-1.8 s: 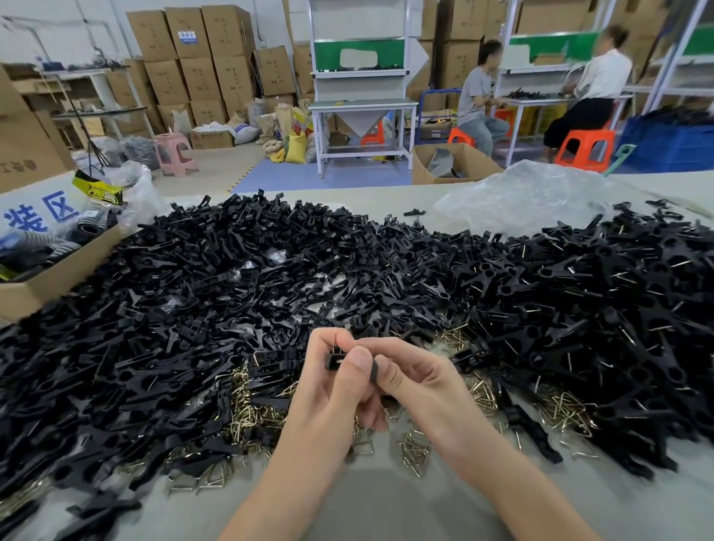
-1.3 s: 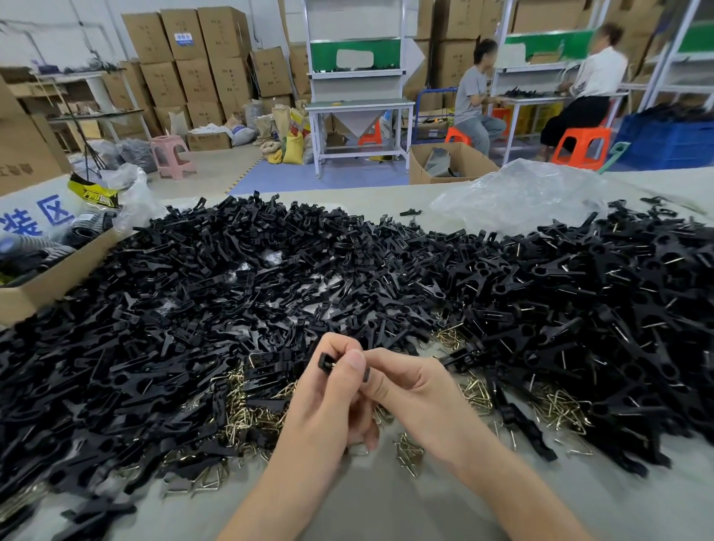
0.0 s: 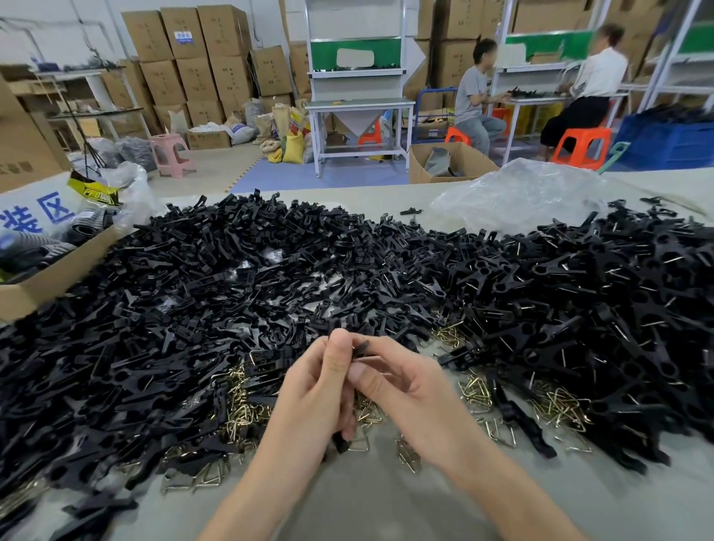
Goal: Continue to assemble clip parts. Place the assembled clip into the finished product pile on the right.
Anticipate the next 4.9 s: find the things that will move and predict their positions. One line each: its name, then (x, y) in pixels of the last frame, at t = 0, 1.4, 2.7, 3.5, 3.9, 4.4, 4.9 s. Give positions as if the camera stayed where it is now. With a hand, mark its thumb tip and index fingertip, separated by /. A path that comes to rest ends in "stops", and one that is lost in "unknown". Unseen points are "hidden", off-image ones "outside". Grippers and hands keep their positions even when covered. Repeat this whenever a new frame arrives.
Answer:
black plastic clip half: hidden hidden (338, 342) (361, 336) stops
black plastic clip half: hidden (387, 384) (405, 331) (377, 337) stops
left hand: (343, 335)/(376, 356) (309, 367)/(293, 342) (335, 344)/(341, 342) (360, 356)/(355, 352) (365, 358)/(357, 353) stops
right hand: (351, 362)/(334, 339) (363, 384)/(362, 363) (398, 339)/(398, 303) (375, 349)/(364, 325) stops

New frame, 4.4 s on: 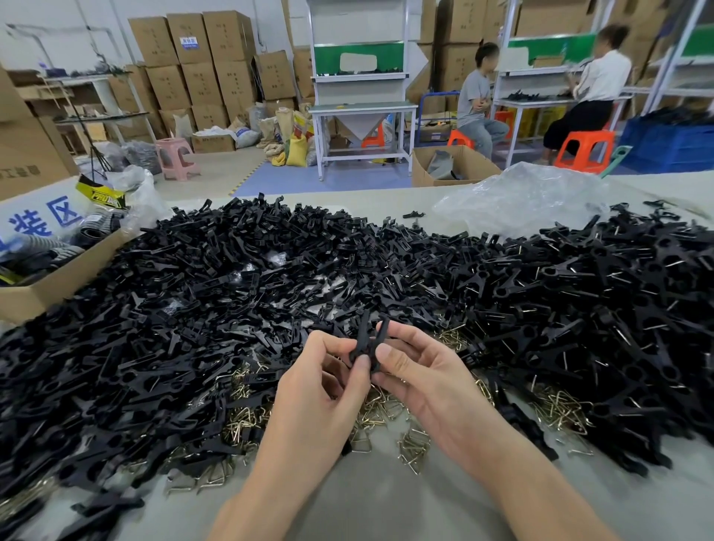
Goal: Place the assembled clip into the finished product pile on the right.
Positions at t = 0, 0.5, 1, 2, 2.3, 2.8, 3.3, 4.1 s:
black plastic clip half: (363, 338) (365, 338) (377, 332) (333, 316) (338, 320) (382, 364) (385, 372) (391, 378)
black plastic clip half: (379, 339) (383, 338) (390, 339) (343, 322) (349, 327) (382, 353) (384, 358) (390, 363)
brass wire spring: hidden hidden hidden hidden (388, 372) (416, 342) (406, 356) (400, 364)
left hand: (370, 365)/(359, 357) (370, 364)/(363, 355) (375, 363)/(377, 339) (334, 343)/(333, 330) (335, 349)/(337, 333) (376, 385)/(367, 358) (378, 389)/(373, 361) (387, 393)/(384, 366)
right hand: (377, 348)/(368, 326) (379, 350)/(371, 327) (377, 341)/(358, 326) (372, 411)/(368, 401) (388, 372)/(390, 360) (421, 345)/(418, 327) (419, 342)/(407, 331) (396, 358)/(399, 360)

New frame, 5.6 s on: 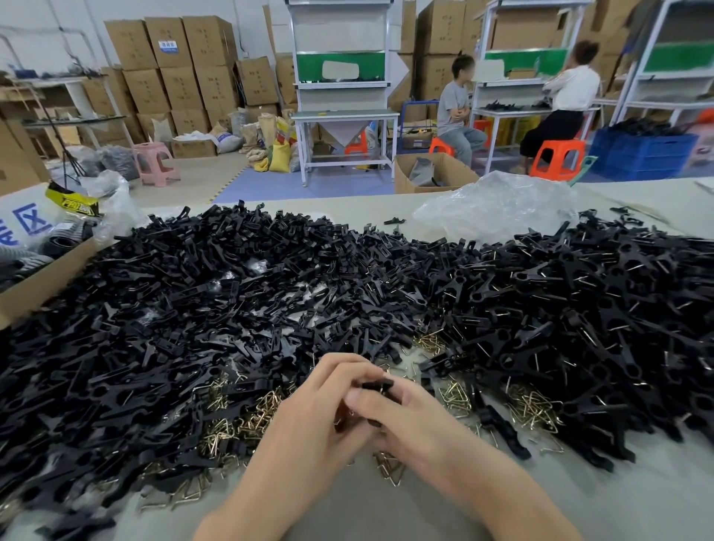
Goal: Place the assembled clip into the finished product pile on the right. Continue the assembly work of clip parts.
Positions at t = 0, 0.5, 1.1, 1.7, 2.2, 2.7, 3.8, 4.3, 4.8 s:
black plastic clip half: (375, 387) (472, 264) hidden hidden hidden hidden hidden hidden hidden
black plastic clip half: (380, 385) (477, 264) hidden hidden hidden hidden hidden hidden hidden
black plastic clip half: hidden hidden hidden (297, 361) (323, 369) (327, 363) (349, 375) (339, 370) (343, 371)
black plastic clip half: hidden hidden hidden hidden hidden hidden (369, 354) (364, 371) (360, 374)
left hand: (380, 418)/(384, 378) (357, 381)/(356, 338) (316, 379)/(300, 365) (295, 390)/(289, 358) (324, 371)/(333, 359) (330, 371)/(324, 364) (366, 384)/(367, 364) (334, 355)/(352, 337) (340, 358)/(359, 347)
right hand: (339, 390)/(323, 392) (486, 281)/(434, 276) (362, 379)/(354, 360) (362, 391)/(359, 386) (379, 372)/(372, 372) (389, 358)/(374, 340) (370, 363)/(363, 329) (371, 361)/(362, 337) (364, 362)/(358, 333)

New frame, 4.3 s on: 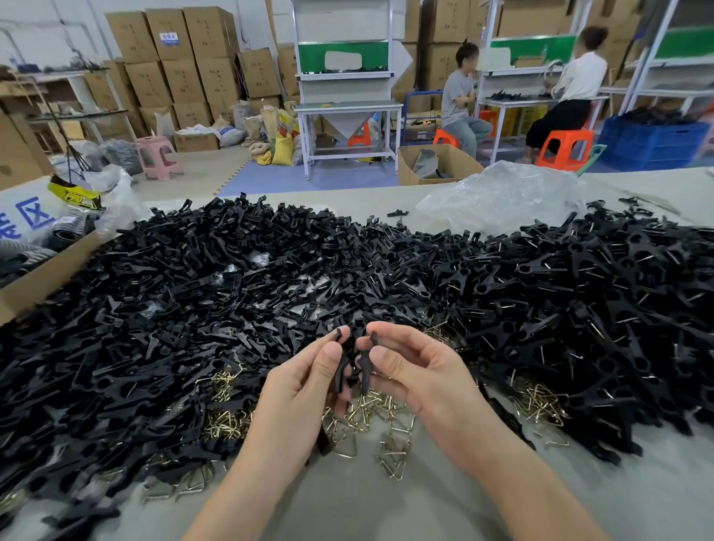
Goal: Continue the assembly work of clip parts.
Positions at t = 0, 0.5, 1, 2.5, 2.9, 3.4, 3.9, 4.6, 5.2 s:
black plastic clip half: (340, 363) (344, 364) (348, 364) (320, 347) (330, 348) (354, 355) (365, 359) (397, 367) (388, 372)
black plastic clip half: (366, 364) (362, 367) (363, 369) (338, 358) (347, 360) (360, 366) (368, 370) (396, 394) (392, 376)
brass wire spring: hidden hidden hidden (380, 377) (377, 351) (382, 357) hidden hidden hidden
left hand: (335, 348)/(354, 329) (342, 350)/(361, 340) (347, 355)/(361, 343) (323, 341)/(315, 332) (339, 351)/(327, 335) (367, 377)/(349, 350) (374, 380)/(355, 358) (396, 395)/(388, 368) (388, 416)/(396, 351)
right hand: (373, 354)/(364, 330) (366, 354)/(360, 325) (368, 355)/(360, 328) (377, 379)/(376, 387) (380, 350)/(373, 337) (388, 352)/(383, 324) (377, 363)/(371, 336) (368, 379)/(329, 350) (354, 377)/(347, 380)

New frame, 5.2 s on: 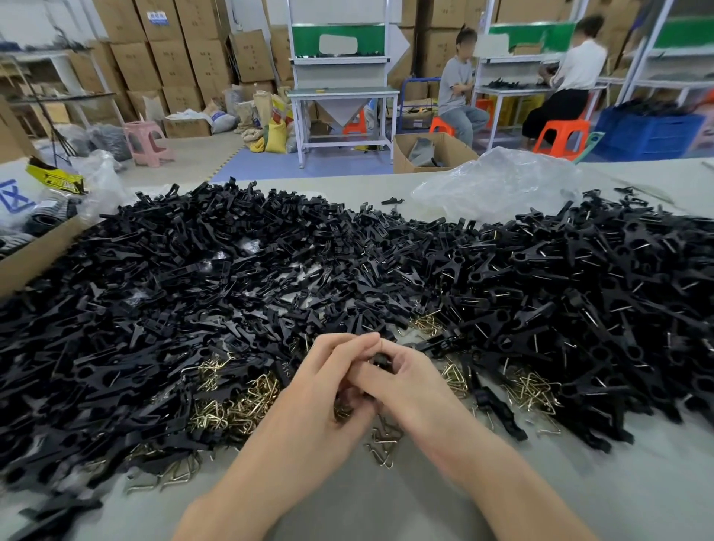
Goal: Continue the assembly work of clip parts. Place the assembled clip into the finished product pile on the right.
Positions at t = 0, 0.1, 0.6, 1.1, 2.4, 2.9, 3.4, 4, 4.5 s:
black plastic clip half: (379, 360) (378, 361) (358, 352) hidden hidden hidden hidden hidden hidden
black plastic clip half: (384, 365) (383, 366) (365, 356) hidden hidden hidden hidden hidden hidden
handful of black clip parts: hidden hidden hidden hidden (375, 254) (330, 263) (324, 289) hidden hidden
black plastic clip half: hidden hidden hidden hidden hidden hidden hidden (370, 325) (387, 325)
left hand: (379, 406)/(387, 340) (380, 408)/(388, 347) (370, 384)/(376, 349) (345, 359)/(353, 328) (389, 266)/(375, 241) (340, 269)/(337, 254) (337, 292)/(337, 278) (374, 331)/(382, 312) (334, 339)/(336, 326)
right hand: (344, 366)/(338, 369) (344, 367)/(335, 368) (337, 361)/(320, 354) (478, 272)/(443, 266) (415, 300)/(401, 290) (406, 307)/(391, 298) (392, 319)/(375, 310) (384, 309)/(358, 299) (406, 305)/(386, 309)

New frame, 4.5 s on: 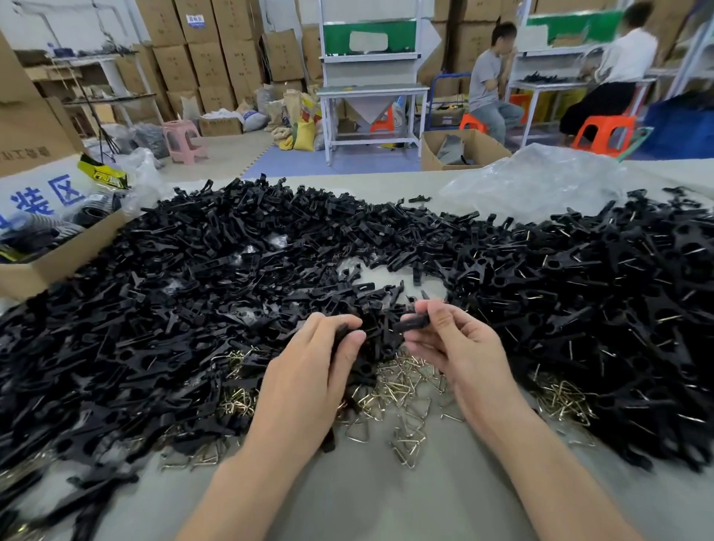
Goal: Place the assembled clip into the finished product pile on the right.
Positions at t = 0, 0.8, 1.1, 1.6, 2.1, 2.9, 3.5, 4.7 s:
black plastic clip half: (340, 336) (329, 313) (357, 337) (358, 327) (371, 339) (354, 330) (359, 329) (364, 336)
black plastic clip half: (413, 323) (418, 326) (402, 342) (386, 354) (395, 342) (394, 346) (384, 342) (381, 343)
left hand: (359, 334)/(361, 322) (336, 313)/(352, 290) (359, 329)/(370, 325) (361, 330)/(369, 312) (364, 340)/(375, 305) (349, 329)/(356, 298) (361, 329)/(369, 338) (365, 321)/(373, 338)
right hand: (433, 303)/(413, 307) (418, 308)/(394, 301) (401, 319)/(376, 315) (371, 343)/(362, 331) (377, 337)/(371, 326) (381, 350)/(369, 327) (378, 350)/(368, 317) (378, 341)/(376, 312)

